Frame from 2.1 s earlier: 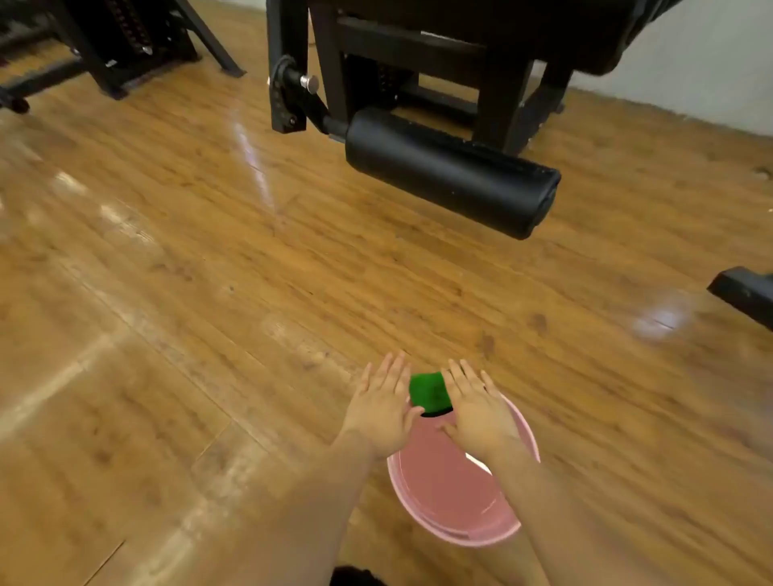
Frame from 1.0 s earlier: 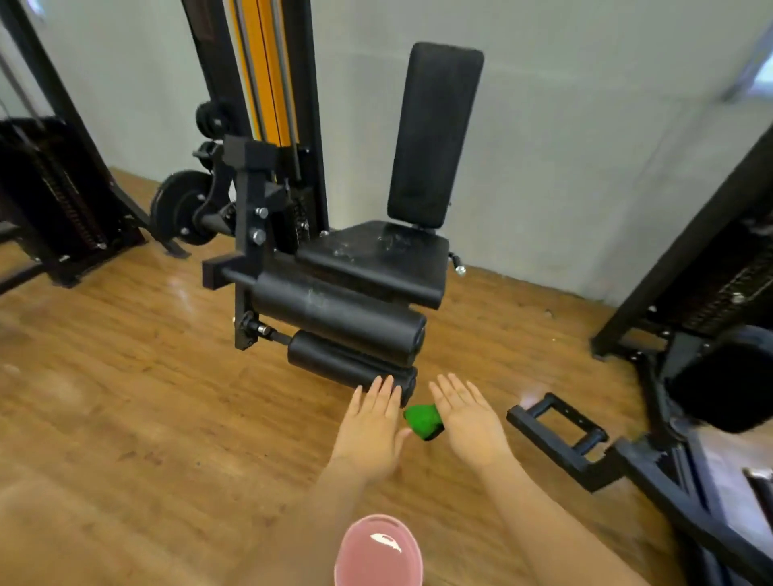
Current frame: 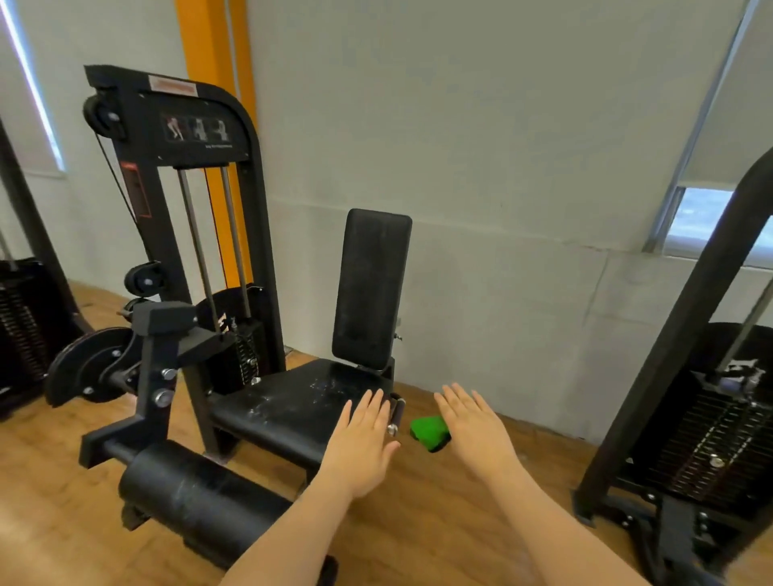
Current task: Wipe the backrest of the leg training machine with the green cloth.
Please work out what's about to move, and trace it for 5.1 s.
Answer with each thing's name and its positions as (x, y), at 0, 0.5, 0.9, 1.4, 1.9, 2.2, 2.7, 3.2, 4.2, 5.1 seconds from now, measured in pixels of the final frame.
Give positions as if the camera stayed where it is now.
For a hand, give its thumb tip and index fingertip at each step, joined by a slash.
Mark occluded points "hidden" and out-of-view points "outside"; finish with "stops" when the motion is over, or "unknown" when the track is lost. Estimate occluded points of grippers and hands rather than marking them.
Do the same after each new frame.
green cloth with black edge: (431, 433) (412, 328) (405, 260) (393, 223) (393, 219) (395, 214) (393, 215) (384, 211) (391, 211) (366, 201)
left hand: (399, 430)/(389, 389) (394, 323)/(386, 300) (378, 271)/(369, 255) (384, 243)/(376, 230) (378, 219)/(366, 209) (379, 221)/(366, 209) (378, 227)/(365, 213) stops
right hand: (450, 414)/(432, 375) (429, 336)/(417, 312) (417, 257)/(408, 239) (396, 228)/(389, 213) (398, 221)/(391, 212) (394, 218)/(390, 212) (394, 217)/(386, 216) (385, 212)/(376, 210) (390, 215)/(383, 209) (367, 201)/(360, 200)

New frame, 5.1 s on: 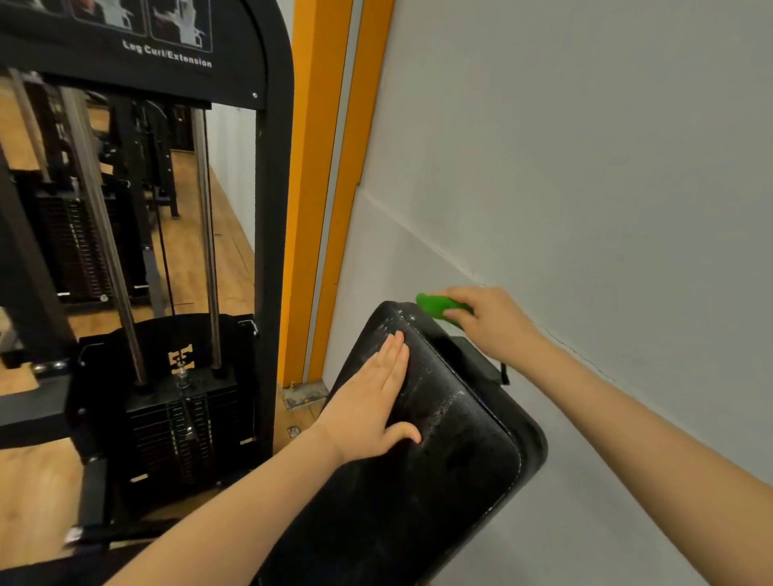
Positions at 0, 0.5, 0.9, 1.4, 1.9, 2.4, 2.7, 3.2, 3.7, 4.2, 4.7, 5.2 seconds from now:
green cloth with black edge: (442, 307) (495, 393) (488, 393) (541, 458) (528, 449) (510, 427) (524, 422) (548, 495) (519, 442) (505, 445) (511, 456) (467, 400)
left hand: (431, 430)/(407, 339) (432, 427)/(407, 338) (446, 438)/(414, 337) (448, 441)/(415, 338) (448, 441)/(415, 339) (447, 440)/(412, 338) (443, 434)/(409, 335) (444, 433)/(410, 336) (444, 437)/(409, 339) (440, 431)/(405, 337) (440, 431)/(404, 337) (435, 443)/(383, 355)
right hand: (442, 311)/(425, 298) (494, 408)/(468, 384) (485, 400)/(467, 370) (534, 485)/(509, 440) (525, 491)/(492, 438) (519, 454)/(489, 415) (547, 428)/(514, 401) (573, 512)/(545, 461) (551, 465)/(496, 429) (521, 487)/(479, 454) (530, 492)/(486, 462) (511, 459)/(455, 424)

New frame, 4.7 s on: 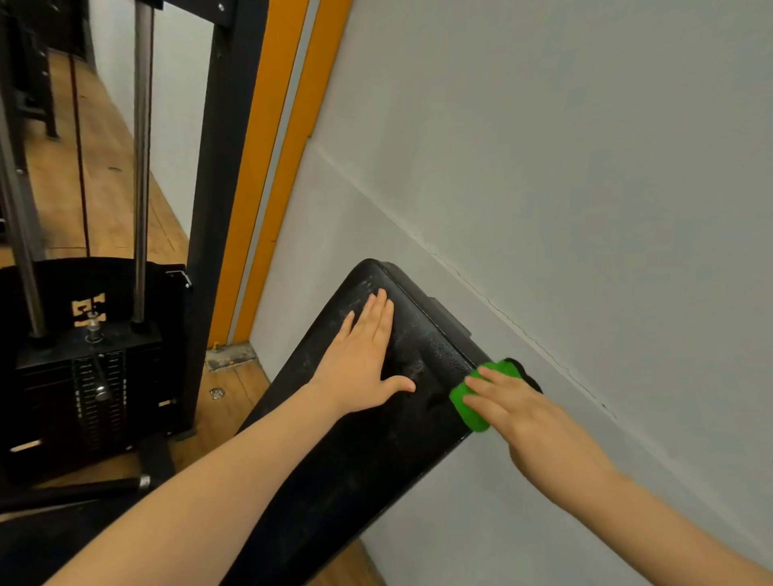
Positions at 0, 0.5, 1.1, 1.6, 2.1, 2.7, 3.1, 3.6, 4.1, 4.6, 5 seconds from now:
green cloth with black edge: (488, 391) (446, 350) (412, 314) (404, 307) (422, 322) (472, 387) (486, 396) (480, 409) (466, 396) (439, 352) (384, 309)
left hand: (418, 377)/(388, 293) (413, 387)/(365, 309) (408, 382)/(360, 308) (408, 383)/(360, 309) (404, 382)/(359, 308) (406, 384)/(362, 309) (404, 383)/(363, 309) (404, 384)/(362, 310) (402, 387)/(366, 311) (377, 406)/(322, 344) (377, 403)/(322, 343)
right hand: (504, 417)/(465, 398) (479, 397)/(435, 369) (435, 359)/(402, 335) (411, 330)/(395, 323) (431, 344)/(407, 326) (472, 414)/(444, 386) (487, 414)/(468, 377) (478, 428)/(456, 392) (467, 424)/(443, 400) (446, 397)/(422, 369) (377, 334)/(348, 301)

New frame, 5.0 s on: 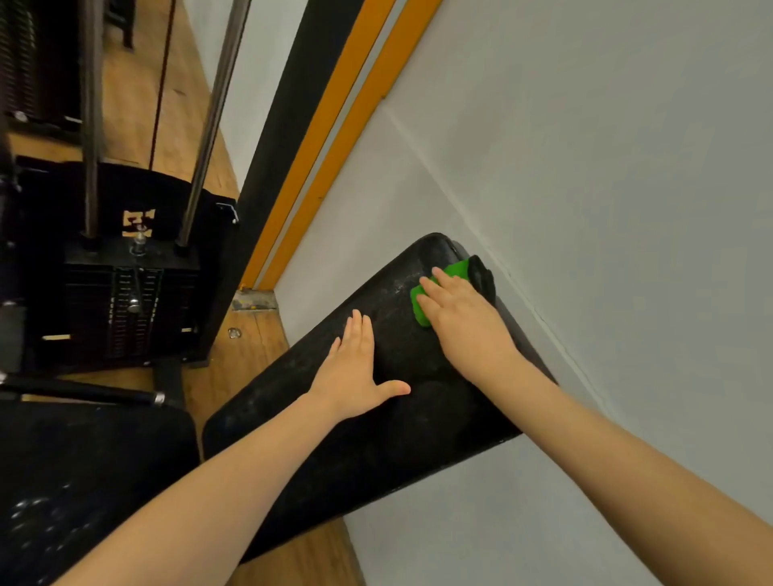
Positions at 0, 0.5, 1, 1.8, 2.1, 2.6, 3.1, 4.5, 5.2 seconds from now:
green cloth with black edge: (447, 289) (429, 255) (476, 368) (515, 417) (499, 354) (522, 400) (505, 432) (395, 265) (385, 266)
left hand: (411, 383)/(367, 308) (409, 382)/(364, 308) (407, 382)/(365, 308) (407, 385)/(366, 310) (410, 388)/(380, 310) (415, 397)/(381, 312) (415, 399)/(382, 314) (408, 406)/(372, 313) (405, 406)/(361, 319)
right hand: (433, 313)/(411, 272) (420, 272)/(403, 244) (487, 438)/(457, 387) (522, 452)/(488, 419) (504, 402)/(481, 355) (520, 434)/(497, 390) (503, 461)/(477, 420) (393, 277)/(373, 258) (380, 277)/(371, 263)

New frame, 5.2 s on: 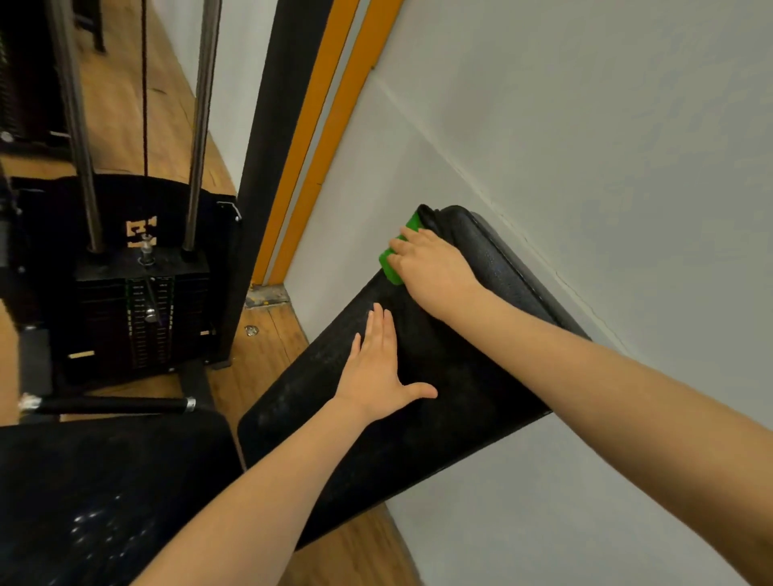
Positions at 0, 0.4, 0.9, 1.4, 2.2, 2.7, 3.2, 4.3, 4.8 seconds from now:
green cloth with black edge: (405, 246) (506, 384) (502, 371) (514, 399) (450, 349) (417, 308) (439, 341) (433, 364) (405, 354)
left hand: (440, 387)/(385, 304) (437, 387)/(387, 305) (436, 386)/(387, 305) (433, 418)/(404, 328) (384, 383)/(381, 296) (357, 382)/(374, 303) (355, 378)/(371, 304) (361, 388)/(371, 309) (371, 412)/(372, 324)
right hand: (401, 259)/(389, 245) (506, 411)/(484, 396) (498, 412)/(482, 377) (503, 434)/(487, 389) (442, 379)/(431, 349) (407, 333)/(407, 316) (430, 366)/(428, 352) (433, 412)/(422, 373) (396, 379)/(397, 355)

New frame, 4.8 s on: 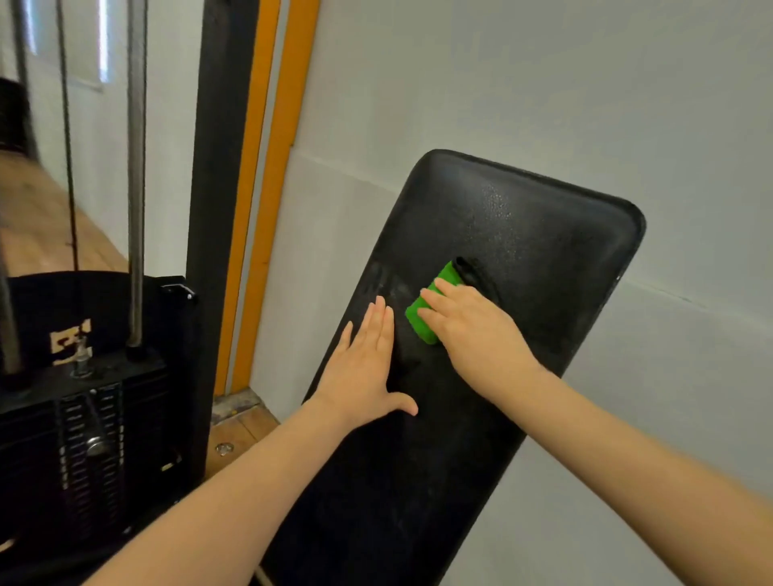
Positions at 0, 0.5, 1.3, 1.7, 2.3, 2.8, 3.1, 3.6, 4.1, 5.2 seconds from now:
green cloth with black edge: (441, 300) (464, 335) (490, 367) (451, 333) (394, 293) (378, 295) (436, 356) (455, 387) (503, 363) (536, 316)
left hand: (423, 403)/(388, 301) (412, 425)/(392, 325) (405, 435)/(391, 336) (399, 447)/(388, 334) (400, 442)/(377, 341) (398, 441)/(375, 342) (399, 442)/(375, 345) (393, 458)/(374, 353) (391, 453)/(372, 356) (392, 451)/(373, 357)
right hand: (445, 324)/(431, 314) (476, 348)/(442, 331) (501, 398)/(472, 364) (472, 378)/(437, 347) (401, 300)/(368, 277) (375, 303)/(351, 283) (450, 383)/(420, 356) (479, 422)/(447, 390) (485, 402)/(481, 369) (544, 345)/(514, 304)

